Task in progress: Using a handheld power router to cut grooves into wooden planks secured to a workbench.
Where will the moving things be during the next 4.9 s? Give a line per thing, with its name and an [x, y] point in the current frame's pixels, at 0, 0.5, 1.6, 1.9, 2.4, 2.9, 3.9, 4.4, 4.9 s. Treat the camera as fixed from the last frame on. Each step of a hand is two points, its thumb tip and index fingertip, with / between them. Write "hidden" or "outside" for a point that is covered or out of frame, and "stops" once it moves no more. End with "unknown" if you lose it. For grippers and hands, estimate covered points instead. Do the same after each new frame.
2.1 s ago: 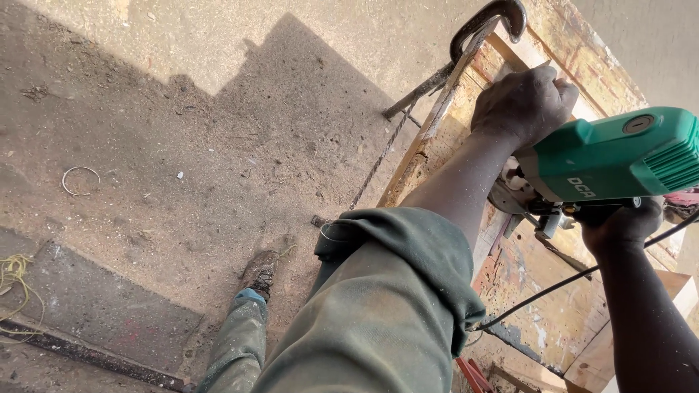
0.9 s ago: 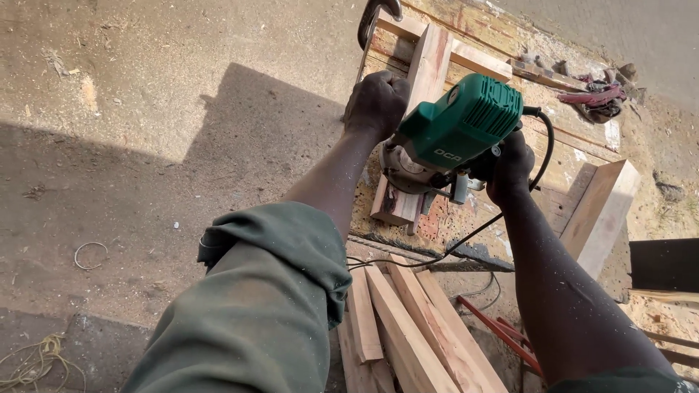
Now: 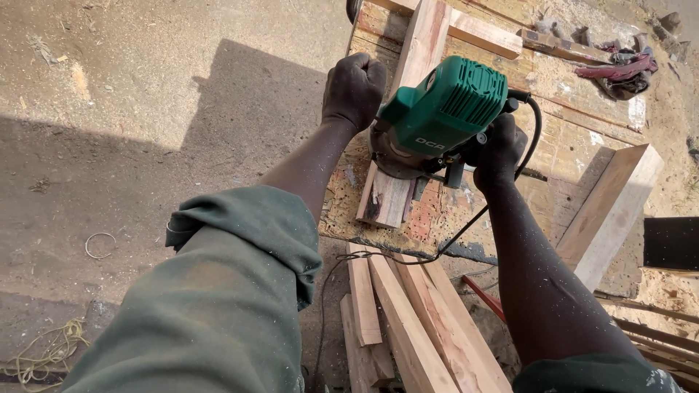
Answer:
green DCA power router: [437, 118] [432, 136] [421, 154] [422, 149] [418, 147] [431, 100] [440, 108] [429, 142] [427, 144]
left hand: [372, 65]/[366, 86] [369, 82]/[359, 102] [354, 97]/[347, 119] [356, 97]/[355, 112] [357, 93]/[355, 110] [372, 43]/[369, 60] [373, 49]/[368, 69] [357, 79]/[348, 99] [357, 85]/[348, 106]
right hand: [496, 117]/[486, 131] [494, 135]/[484, 152] [487, 154]/[472, 173] [479, 148]/[468, 158] [462, 146]/[462, 161] [487, 98]/[477, 113] [506, 105]/[492, 121] [497, 150]/[485, 159] [492, 149]/[486, 164]

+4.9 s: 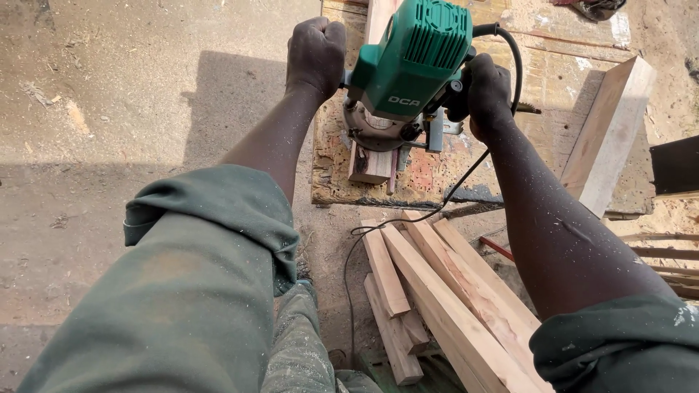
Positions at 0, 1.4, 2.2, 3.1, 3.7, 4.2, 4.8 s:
green DCA power router: [408, 72] [400, 77] [406, 66] [407, 13] [405, 15] stops
left hand: [332, 28]/[328, 51] [330, 34]/[326, 55] [333, 18]/[334, 39] outside stops
right hand: [472, 63]/[469, 80] [468, 65]/[460, 85] [457, 56]/[445, 69] [457, 1]/[456, 19] [442, 7]/[443, 15] [448, 10]/[449, 20] [450, 5]/[445, 17]

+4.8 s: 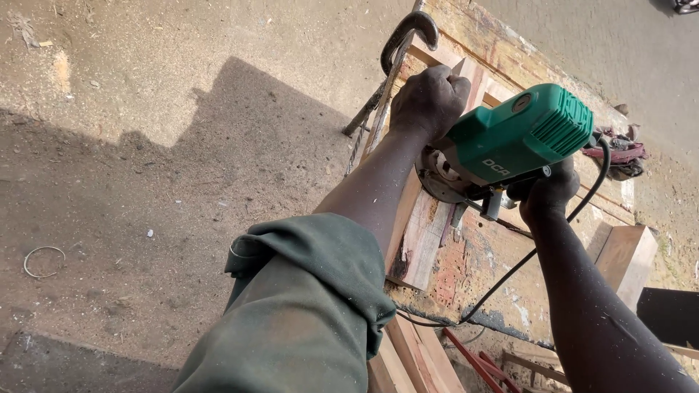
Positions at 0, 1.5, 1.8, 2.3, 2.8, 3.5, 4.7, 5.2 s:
green DCA power router: [505, 144] [501, 219] [502, 212] [498, 223] [508, 185] [513, 151] [527, 158] [522, 149]
left hand: [456, 78]/[446, 98] [440, 147]/[433, 162] [443, 136]/[436, 153] [437, 154]/[428, 168] [450, 117]/[437, 136] [463, 84]/[451, 102] [472, 89]/[471, 95] [473, 75]/[466, 96]
right hand: [554, 152]/[542, 160] [530, 206]/[522, 220] [532, 201]/[528, 216] [539, 222]/[538, 241] [540, 194]/[543, 215] [546, 166]/[542, 180] [533, 162]/[530, 181] [541, 152]/[541, 170]

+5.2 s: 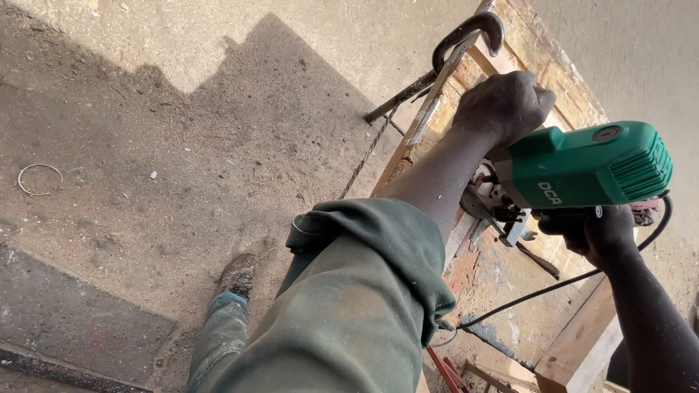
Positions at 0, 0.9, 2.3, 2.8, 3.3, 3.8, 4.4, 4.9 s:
green DCA power router: [570, 175] [553, 178] [524, 237] [539, 195] [546, 168] [591, 162] [647, 165] [689, 176]
wooden plank with reddish streak: [470, 224] [470, 224] [470, 224] [470, 224] [470, 224] [470, 224] [497, 181] [461, 166]
left hand: [549, 90]/[531, 110] [527, 99]/[514, 112] [489, 151]/[480, 164] [508, 109]/[491, 126] [541, 81]/[522, 101] [595, 63]/[562, 88] [527, 264]/[480, 203] [471, 271]/[443, 199]
right hand: [583, 182]/[577, 199] [594, 190]/[585, 209] [549, 245]/[537, 268] [572, 213]/[555, 233] [577, 194]/[559, 200] [645, 186]/[629, 199] [686, 194]/[673, 206] outside

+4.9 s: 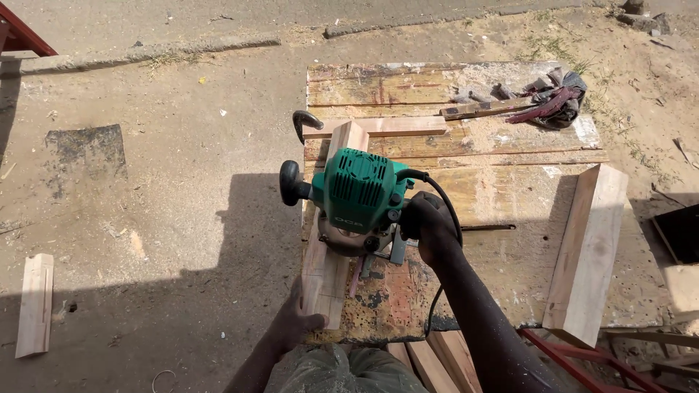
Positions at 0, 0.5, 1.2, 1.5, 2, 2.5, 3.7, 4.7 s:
green DCA power router: [356, 200] [474, 252] [375, 246] [342, 239] [340, 234] [331, 238] [339, 272] [345, 286]
left hand: [328, 317]/[303, 276] [358, 253]/[314, 217] [282, 215]/[317, 222] [265, 218]/[291, 233] [277, 212]/[290, 226] [270, 210]/[279, 223] [280, 245]/[277, 268] [281, 262]/[284, 279]
right hand: [409, 204]/[416, 218] [523, 273]/[502, 268] [427, 252]/[427, 262] [386, 223]/[400, 240] [387, 206]/[389, 223] [369, 221]/[371, 235] [383, 265]/[386, 276] [389, 275]/[394, 295]

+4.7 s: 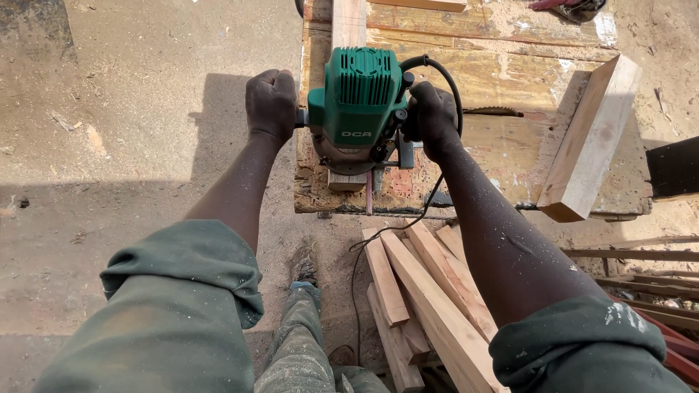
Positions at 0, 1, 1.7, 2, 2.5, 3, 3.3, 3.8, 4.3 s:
green DCA power router: [358, 107] [356, 105] [357, 97] [354, 82] [358, 44] [362, 26] [361, 14] [365, 4] outside
left hand: [282, 79]/[284, 100] [284, 76]/[290, 93] [282, 69]/[289, 85] [282, 50]/[290, 64] [290, 11]/[294, 29] outside/[296, 9] outside outside outside
right hand: [413, 89]/[415, 112] [412, 78]/[403, 112] [411, 71]/[406, 93] [403, 62]/[407, 80] [400, 38]/[410, 49] [403, 16]/[412, 19] outside outside outside

